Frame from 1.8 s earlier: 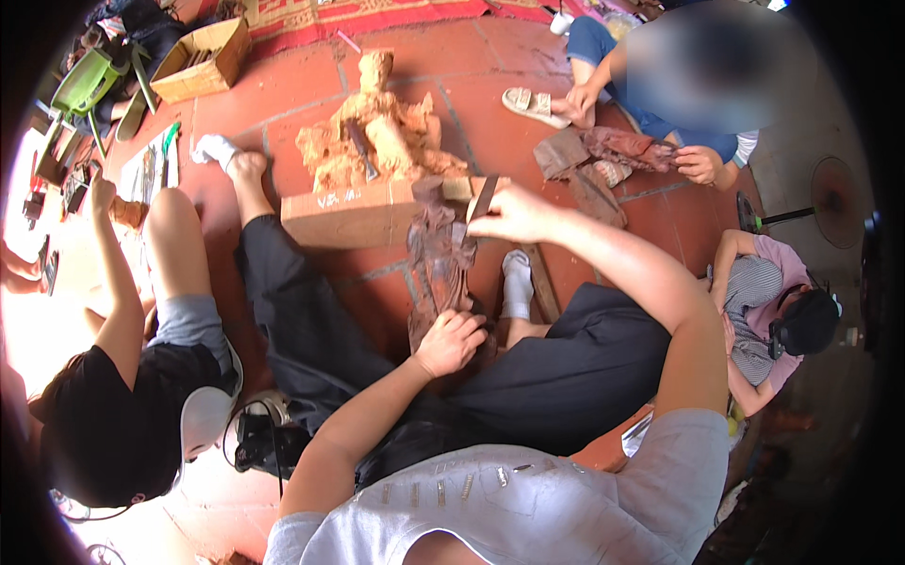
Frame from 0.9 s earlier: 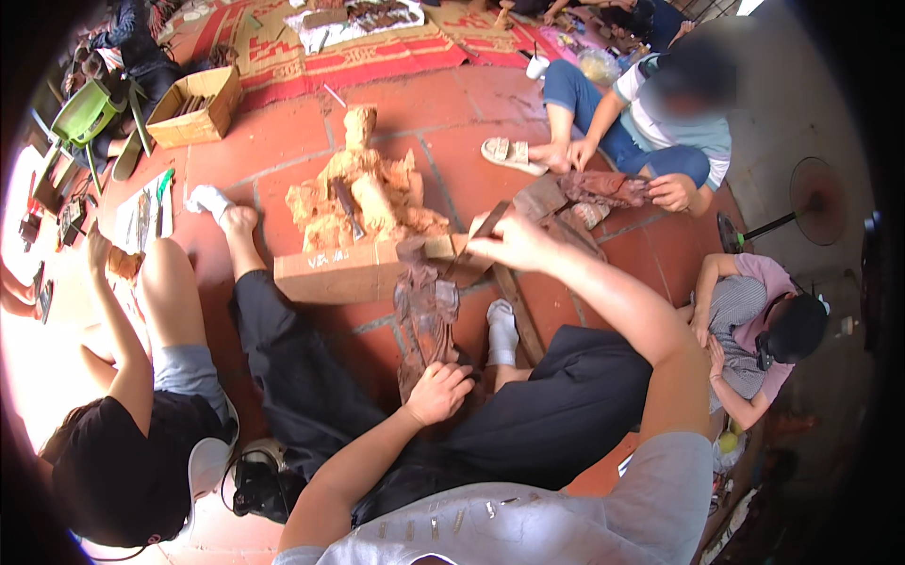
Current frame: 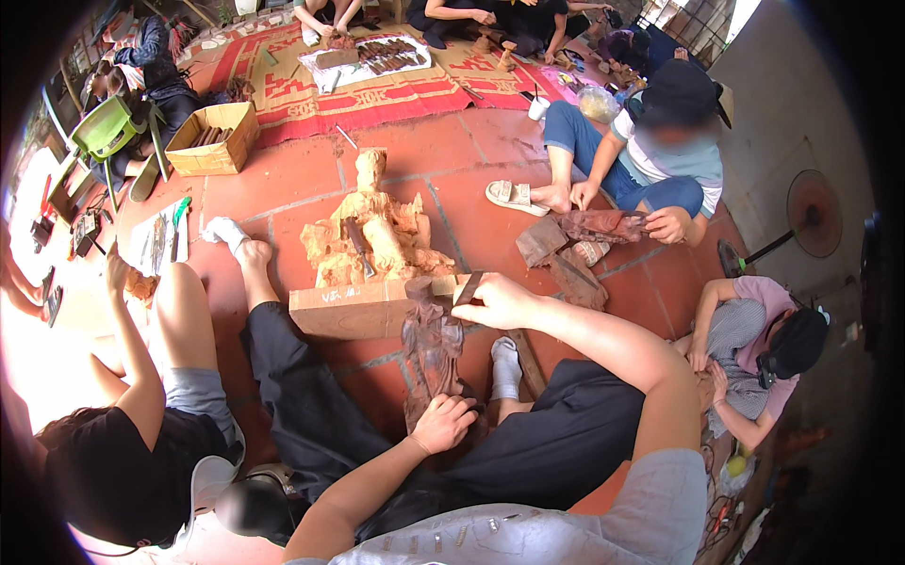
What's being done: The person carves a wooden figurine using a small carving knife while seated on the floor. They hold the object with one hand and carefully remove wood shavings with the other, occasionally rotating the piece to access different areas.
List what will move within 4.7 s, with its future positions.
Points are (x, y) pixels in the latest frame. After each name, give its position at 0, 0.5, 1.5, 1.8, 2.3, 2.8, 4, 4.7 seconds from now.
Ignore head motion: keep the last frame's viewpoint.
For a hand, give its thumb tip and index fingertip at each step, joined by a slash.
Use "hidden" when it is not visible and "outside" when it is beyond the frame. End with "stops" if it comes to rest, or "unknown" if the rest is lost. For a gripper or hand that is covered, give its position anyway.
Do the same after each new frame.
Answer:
flat metal carving knife: (467, 292) (470, 281) (472, 287) (467, 305) (476, 271) (480, 270) stops
right hand: (457, 313)/(463, 308) (459, 307)/(465, 304) (465, 310)/(470, 307) (466, 331)/(468, 325) (468, 283)/(470, 280) (471, 284)/(469, 284) (468, 293)/(470, 292) (476, 282)/(477, 282)

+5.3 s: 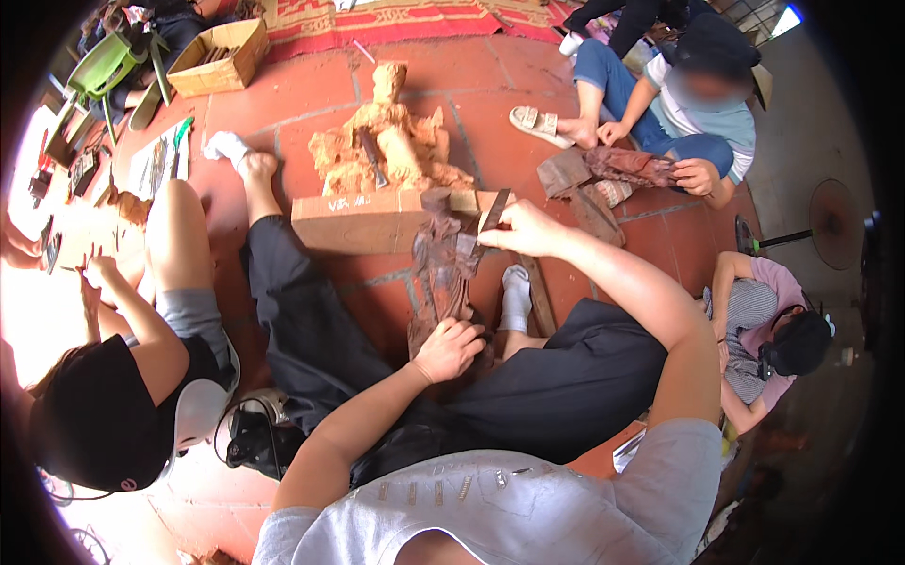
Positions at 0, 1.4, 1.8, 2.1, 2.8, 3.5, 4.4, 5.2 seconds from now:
flat metal carving knife: (492, 216) (476, 231) (471, 231) (483, 216) (493, 193) (477, 221) (492, 192) (362, 50)
left hand: (471, 357)/(482, 343) (471, 359)/(483, 344) (468, 357)/(480, 343) (468, 357)/(480, 343) (469, 356)/(480, 343) (470, 356)/(480, 342) (471, 355)/(483, 341) (425, 323)/(426, 289)
right hand: (482, 238)/(485, 235) (474, 244)/(477, 238) (469, 252)/(474, 247) (473, 239)/(478, 234) (482, 218)/(483, 213) (477, 247)/(478, 243) (481, 219)/(483, 216) (353, 71)/(353, 74)

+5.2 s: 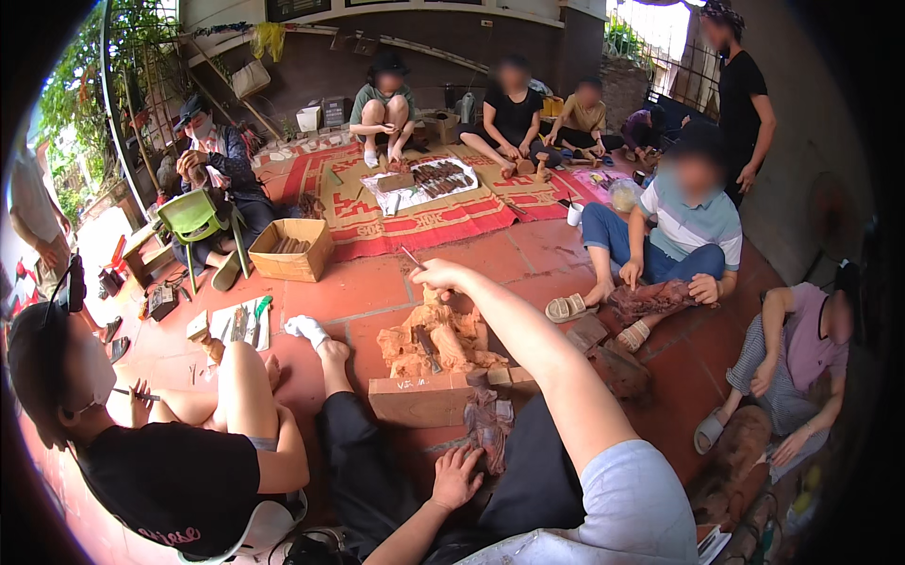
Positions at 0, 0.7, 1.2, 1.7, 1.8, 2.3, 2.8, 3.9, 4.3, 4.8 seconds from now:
flat metal carving knife: (417, 263) (482, 323) (467, 335) (461, 347) (463, 342) (518, 345) (538, 359) (550, 356) (555, 346) (488, 379)
dark brown wooden figurine: (488, 421) (491, 430) (491, 430) (491, 430) (491, 430) (491, 430) (491, 431) (488, 435) (493, 433) (489, 440)
left hand: (481, 477)/(480, 448) (472, 478)/(470, 443) (433, 436)/(433, 411) (360, 372)/(361, 343) (375, 378)/(377, 350) (446, 412)/(464, 393) (480, 395)/(490, 370) (468, 400)/(471, 379) (501, 389)/(498, 360) (481, 411)/(475, 377)
right hand: (412, 280)/(412, 282) (470, 350)/(470, 343) (473, 354)/(472, 347) (467, 365)/(467, 359) (466, 359)/(467, 357) (513, 357)/(510, 370) (528, 373)/(527, 379) (556, 336)/(525, 345) (534, 350)/(524, 353) (476, 390)/(480, 388)

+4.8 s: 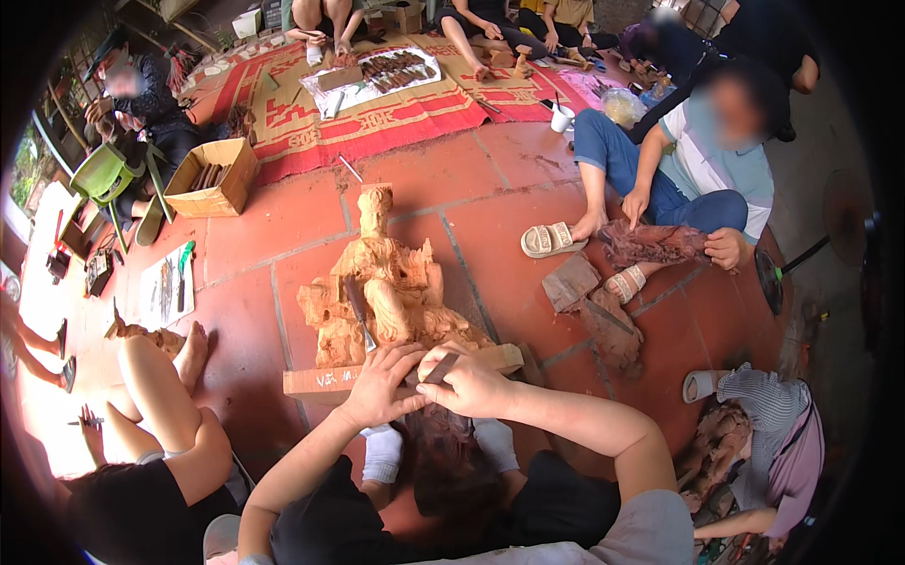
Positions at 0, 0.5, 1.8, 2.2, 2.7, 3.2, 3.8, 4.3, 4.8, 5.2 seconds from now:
flat metal carving knife: (438, 370) (436, 369) (426, 383) (449, 381) (448, 365) (450, 380) (449, 371) (444, 373) (453, 357) (462, 357)

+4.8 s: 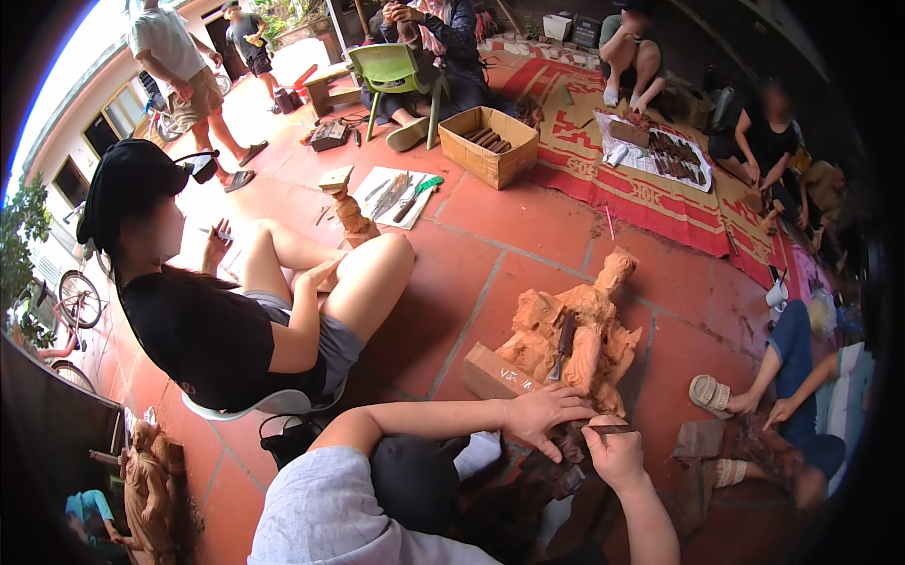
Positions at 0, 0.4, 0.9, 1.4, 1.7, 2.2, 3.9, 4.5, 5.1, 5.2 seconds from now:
flat metal carving knife: (608, 429) (614, 435) (599, 447) (609, 445) (621, 431) (598, 447) (580, 438) (613, 421) (606, 441) (598, 442)

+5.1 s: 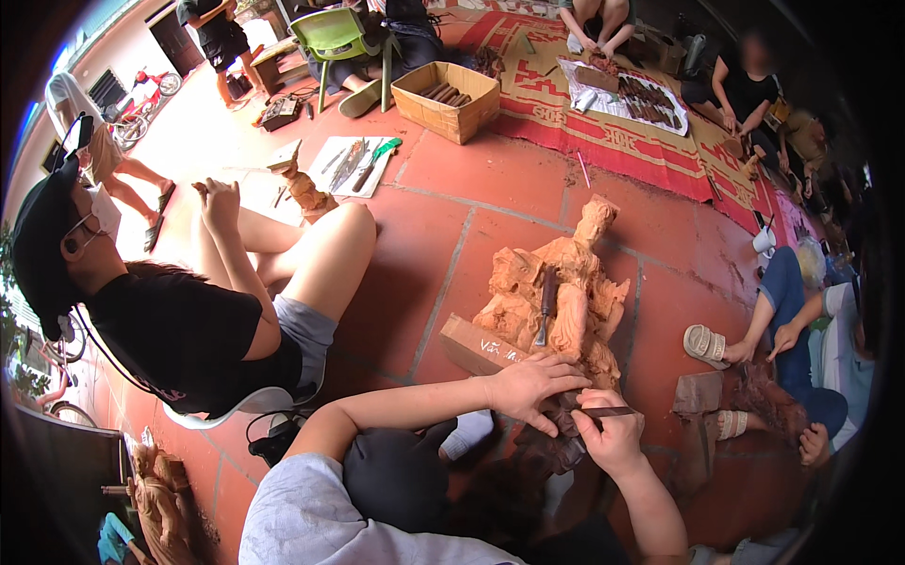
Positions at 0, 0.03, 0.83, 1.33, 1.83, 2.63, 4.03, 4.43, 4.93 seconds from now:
flat metal carving knife: (604, 411) (596, 413) (622, 391) (583, 411) (635, 387) (626, 420) (620, 415) (588, 405) (580, 397)

